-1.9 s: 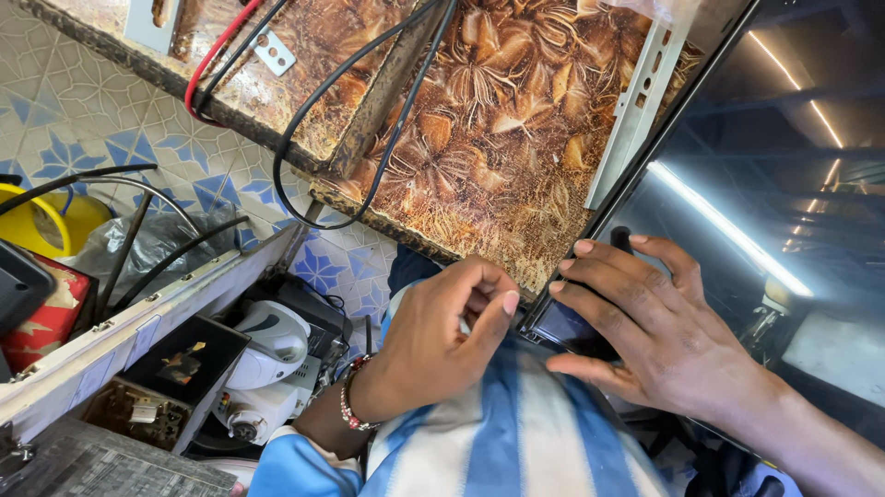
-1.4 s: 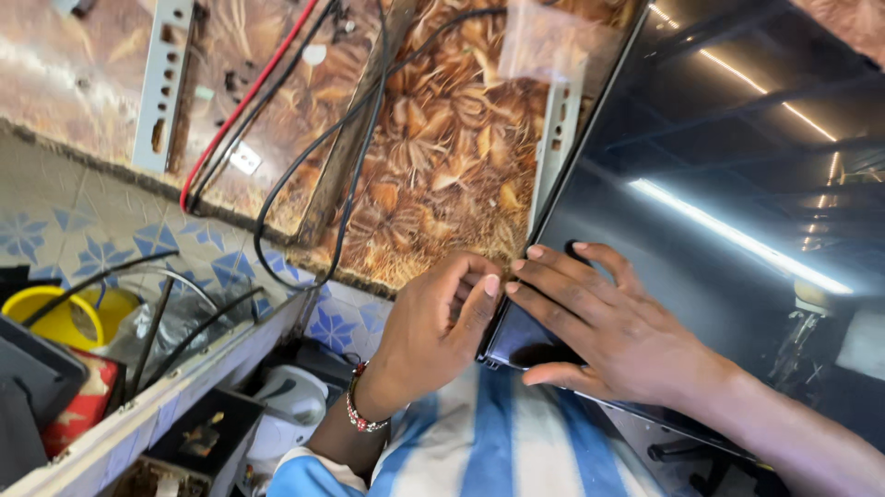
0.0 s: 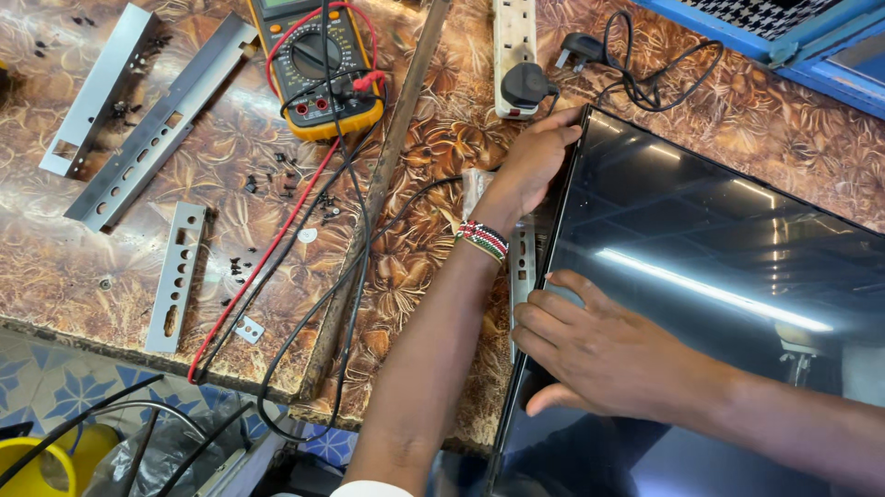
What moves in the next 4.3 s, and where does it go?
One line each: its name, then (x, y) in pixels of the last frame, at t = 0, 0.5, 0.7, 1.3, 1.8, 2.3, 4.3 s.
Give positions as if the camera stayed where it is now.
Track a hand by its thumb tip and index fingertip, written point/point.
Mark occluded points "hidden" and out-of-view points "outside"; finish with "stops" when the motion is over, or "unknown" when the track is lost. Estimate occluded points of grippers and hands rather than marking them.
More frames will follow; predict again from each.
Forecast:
black flat TV screen panel: (761, 345) (727, 364) (728, 378) (732, 391) (727, 386) (723, 390) outside
left hand: (581, 138)/(587, 115) (583, 138)/(584, 116) (584, 140)/(588, 114) (587, 141)/(592, 118) (584, 147)/(595, 115) (582, 148)/(594, 116) outside
right hand: (518, 423)/(530, 346) (559, 312)/(534, 305) (548, 327)/(535, 312) (533, 360)/(555, 318) (535, 365)/(559, 321) (536, 358)/(552, 320) outside

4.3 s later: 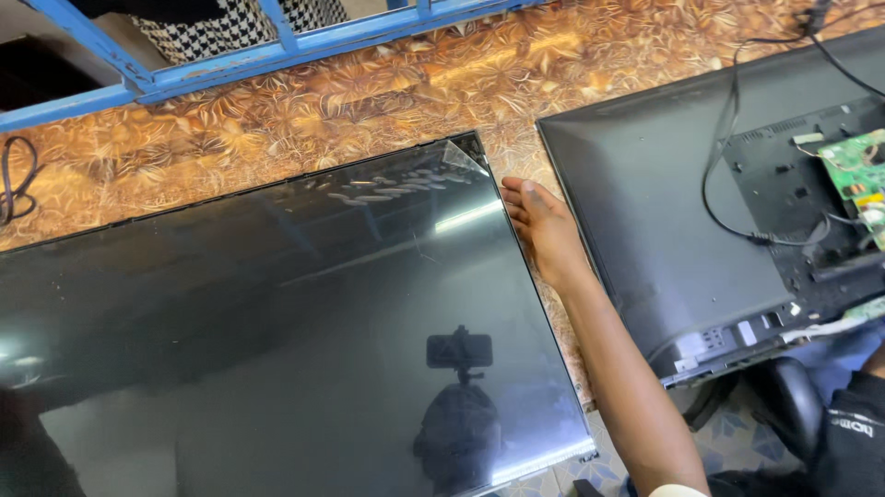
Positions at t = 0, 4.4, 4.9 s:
black flat TV screen panel: (263, 352) (352, 353) (195, 447)
right hand: (528, 192)/(506, 188) (596, 474)/(581, 413) outside/(391, 466)

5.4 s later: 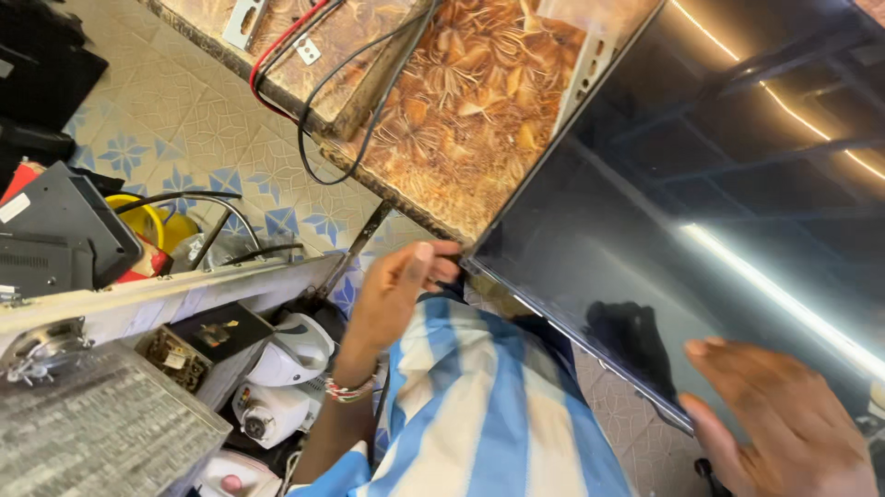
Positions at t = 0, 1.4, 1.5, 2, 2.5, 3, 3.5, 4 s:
black flat TV screen panel: (747, 207) (623, 166) (621, 165) (579, 196) (607, 215) (567, 232) (563, 234) (542, 208)
small thin metal blade: hidden hidden hidden hidden hidden hidden (63, 359) (420, 299)
left hand: (426, 257)/(454, 256) (445, 260)/(454, 287) (446, 261)/(456, 284) (393, 271)/(427, 290) (155, 352)/(161, 340) (73, 361)/(85, 365) (73, 367)/(88, 367) (406, 300)/(395, 297)
right hand: (696, 401)/(701, 356) (488, 309)/(489, 230) (488, 306)/(489, 230) (507, 323)/(490, 238) (593, 230)/(564, 175) (550, 265)/(522, 212) (549, 270)/(528, 221) (433, 323)/(423, 275)

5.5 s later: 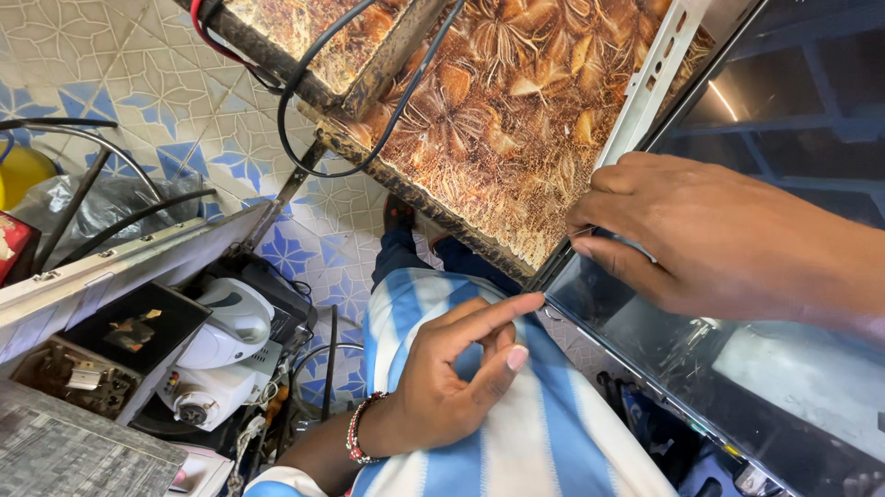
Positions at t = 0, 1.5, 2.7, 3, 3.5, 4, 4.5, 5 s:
black flat TV screen panel: (788, 318) (709, 171) (694, 267) (695, 275) (687, 270) (680, 270) (684, 243) (699, 211)
left hand: (522, 357)/(538, 304) (514, 335)/(541, 308) (512, 336)/(538, 303) (512, 335)/(539, 304) (512, 336)/(540, 302) (511, 335)/(538, 302) (510, 334)/(536, 301) (503, 337)/(523, 303)
right hand: (582, 259)/(580, 250) (592, 289)/(573, 261) (597, 253)/(562, 244) (611, 249)/(564, 253) (600, 249)/(560, 244) (588, 260)/(564, 249) (582, 269)/(558, 254) (630, 248)/(591, 231)

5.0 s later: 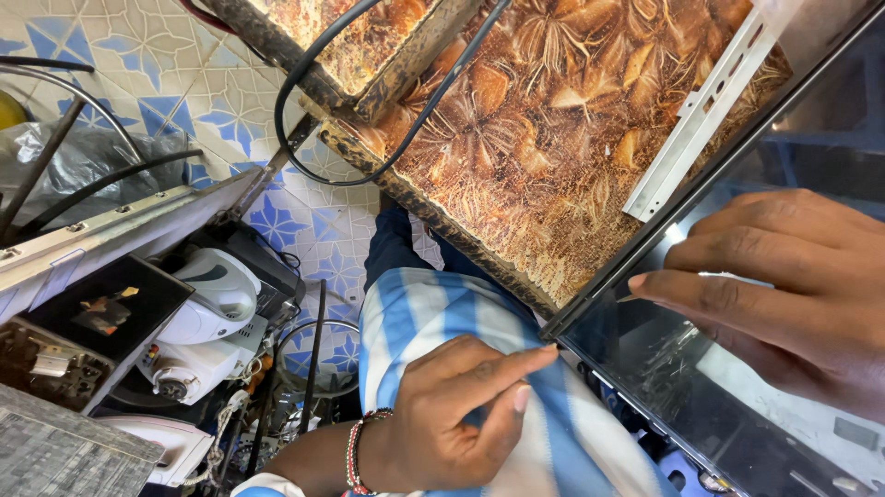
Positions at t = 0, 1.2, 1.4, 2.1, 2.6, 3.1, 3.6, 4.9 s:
black flat TV screen panel: (802, 318) (795, 247) (796, 248) (806, 244) (800, 235) (794, 233) (796, 232) (829, 249)
small thin metal blade: (625, 298) (581, 314) (579, 315) (594, 297) (597, 299) (591, 298) (582, 308) (614, 321)
left hand: (522, 395)/(546, 356) (592, 340)/(599, 266) (592, 341)/(599, 267) (590, 340)/(596, 267) (592, 341)/(596, 268) (588, 339)/(596, 267) (590, 338)/(596, 266) (539, 407)/(554, 340)
right hand: (683, 319)/(638, 291) (645, 337)/(598, 309) (633, 338)/(598, 311) (653, 314)/(616, 292) (668, 313)/(617, 291) (673, 319)/(607, 290) (645, 323)/(595, 302) (678, 340)/(626, 315)

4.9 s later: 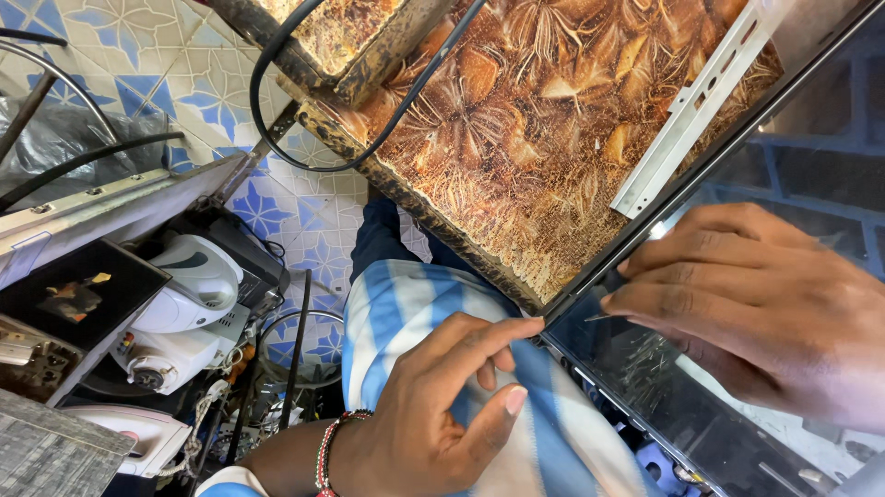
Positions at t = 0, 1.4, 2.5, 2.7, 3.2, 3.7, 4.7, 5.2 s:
black flat TV screen panel: (816, 248) (786, 389) (744, 381) (742, 388) (737, 383) (726, 373) (722, 373) (706, 365)
small thin metal blade: (597, 318) (575, 285) (593, 292) (591, 295) (592, 297) (588, 298) (589, 294) hidden
left hand: (518, 403)/(536, 335) (511, 391)/(551, 349) (505, 363)/(556, 350) (503, 363)/(554, 350) (507, 369)/(551, 351) stops
right hand: (661, 337)/(609, 312) (629, 298)/(586, 284) (610, 291)/(596, 289) (602, 297)/(598, 295) (612, 286)/(593, 292) (607, 277)/(588, 294) (614, 284)/(589, 286) (600, 314)/(577, 303)

